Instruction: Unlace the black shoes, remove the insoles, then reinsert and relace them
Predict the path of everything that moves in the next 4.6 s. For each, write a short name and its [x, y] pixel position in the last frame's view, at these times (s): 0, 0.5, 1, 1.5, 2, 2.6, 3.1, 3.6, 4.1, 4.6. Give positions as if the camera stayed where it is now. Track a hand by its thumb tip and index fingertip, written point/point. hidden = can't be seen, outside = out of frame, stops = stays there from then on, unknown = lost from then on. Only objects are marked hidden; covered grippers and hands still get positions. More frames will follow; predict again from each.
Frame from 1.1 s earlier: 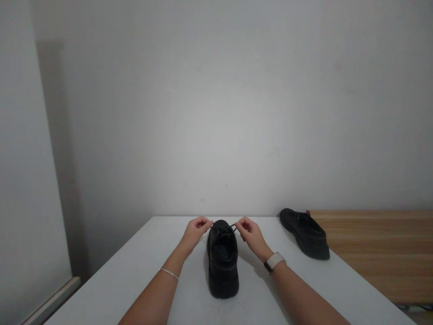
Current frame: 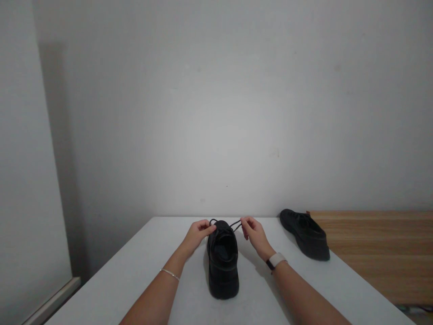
left hand: [216, 227]/[212, 233] [208, 220]/[211, 226] [212, 223]/[211, 227] [217, 231]/[215, 234] [215, 227]/[216, 232] [215, 228]/[214, 233] [211, 222]/[208, 231] [210, 220]/[208, 230] [206, 218]/[205, 226] [198, 211]/[198, 234]
right hand: [242, 219]/[243, 228] [247, 215]/[242, 227] [243, 220]/[238, 221] [234, 231]/[234, 234] [235, 229]/[234, 231] [235, 229]/[235, 233] [237, 225]/[240, 232] [239, 223]/[241, 231] [244, 219]/[247, 227] [248, 215]/[249, 229]

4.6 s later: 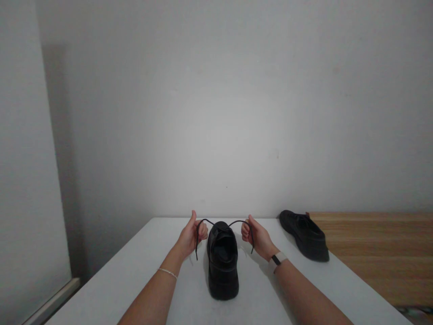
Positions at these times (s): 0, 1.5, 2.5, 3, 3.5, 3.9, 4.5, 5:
left hand: [198, 212]/[199, 234] [218, 230]/[214, 235] [215, 227]/[211, 232] [214, 227]/[211, 232] [213, 226]/[210, 231] [212, 226]/[208, 232] [211, 224]/[208, 230] [204, 217]/[203, 221]
right hand: [248, 215]/[249, 230] [233, 229]/[233, 234] [233, 227]/[235, 232] [234, 227]/[236, 231] [236, 225]/[238, 230] [237, 225]/[238, 231] [241, 223]/[241, 229] [247, 218]/[245, 224]

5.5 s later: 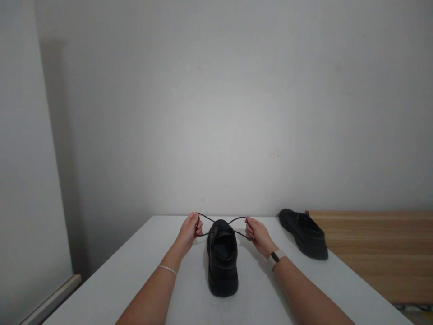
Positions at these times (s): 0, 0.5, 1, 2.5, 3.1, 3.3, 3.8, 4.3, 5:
left hand: [201, 213]/[198, 221] [209, 219]/[207, 225] [210, 221]/[208, 226] [211, 221]/[210, 226] [215, 227]/[214, 229] [215, 228]/[213, 230] [216, 228]/[214, 231] [216, 227]/[214, 230] [216, 225]/[215, 227]
right hand: [247, 216]/[247, 224] [235, 230]/[238, 235] [238, 225]/[242, 231] [238, 224]/[235, 223] [234, 227]/[233, 228] [234, 228]/[233, 229] [233, 227]/[232, 228] stops

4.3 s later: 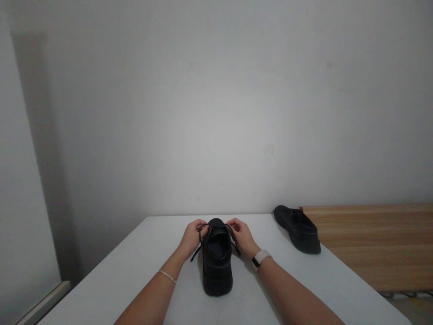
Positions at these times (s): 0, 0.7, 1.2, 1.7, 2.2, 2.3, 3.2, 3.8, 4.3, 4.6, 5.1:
black shoelace: [217, 225] [218, 223] [218, 220] [228, 221] [225, 222] [223, 221] [222, 218] [217, 223] [217, 222] [220, 211] [186, 223]
left hand: [211, 226]/[209, 229] [210, 224]/[209, 226] [204, 224]/[202, 218] [185, 211]/[187, 216] [206, 223]/[205, 233] [202, 218]/[203, 228] [202, 218]/[200, 220] [209, 227]/[206, 233] [197, 218]/[195, 227] [192, 209]/[193, 215] [192, 207]/[190, 213]
right hand: [225, 225]/[227, 227] [225, 225]/[225, 226] [234, 221]/[235, 221] [247, 215]/[248, 217] [240, 216]/[238, 221] [236, 219]/[235, 222] [242, 216]/[241, 216] [231, 231]/[231, 227] [236, 219]/[238, 222] [244, 207]/[245, 208] [191, 218]/[188, 212]

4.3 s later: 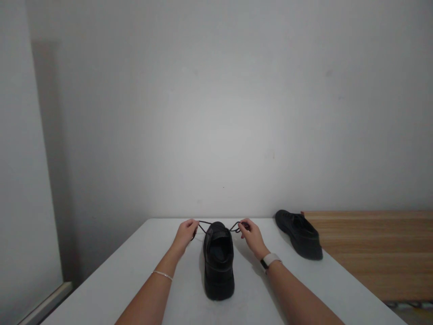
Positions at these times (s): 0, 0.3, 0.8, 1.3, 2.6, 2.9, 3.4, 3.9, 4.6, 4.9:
black leather shoe: [219, 261] [219, 261] [219, 261] [219, 261] [219, 260] [219, 258] [217, 251] [215, 264] [213, 271] [213, 272]
black shoelace: [219, 226] [222, 215] [192, 226] [133, 268] [122, 281] stops
gray insole: hidden hidden hidden hidden [217, 250] [217, 249] [217, 256] [212, 264] [210, 275] [210, 281]
left hand: [199, 221]/[196, 230] [194, 212]/[195, 218] [195, 210]/[193, 216] [138, 261]/[135, 265] [220, 223]/[217, 228] [221, 219]/[221, 225] [205, 213]/[208, 208] [205, 220]/[221, 233] stops
right hand: [238, 223]/[239, 226] [246, 211]/[246, 212] [195, 220]/[191, 214] [228, 231]/[226, 233] [239, 240]/[241, 234] [239, 239]/[242, 234] [241, 239]/[244, 236] [235, 245]/[236, 244] [219, 272]/[214, 280] [216, 269]/[202, 269]

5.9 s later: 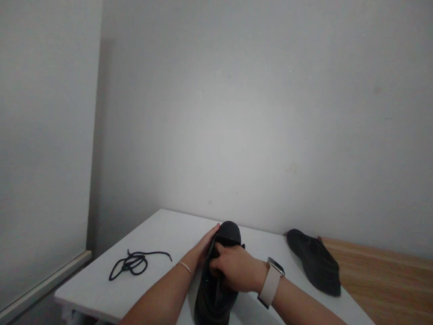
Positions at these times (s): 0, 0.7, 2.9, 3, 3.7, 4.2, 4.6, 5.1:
black leather shoe: [219, 275] [219, 272] hidden [224, 275] [234, 249] [161, 207] [143, 218] [148, 221]
gray insole: [214, 285] [219, 278] [133, 288] stops
right hand: [222, 278]/[215, 275] [228, 287]/[230, 272] [197, 291]/[198, 266] [205, 301]/[210, 270] [235, 270]/[239, 280] [152, 216]/[160, 224] [130, 220]/[136, 223] [133, 224]/[137, 223]

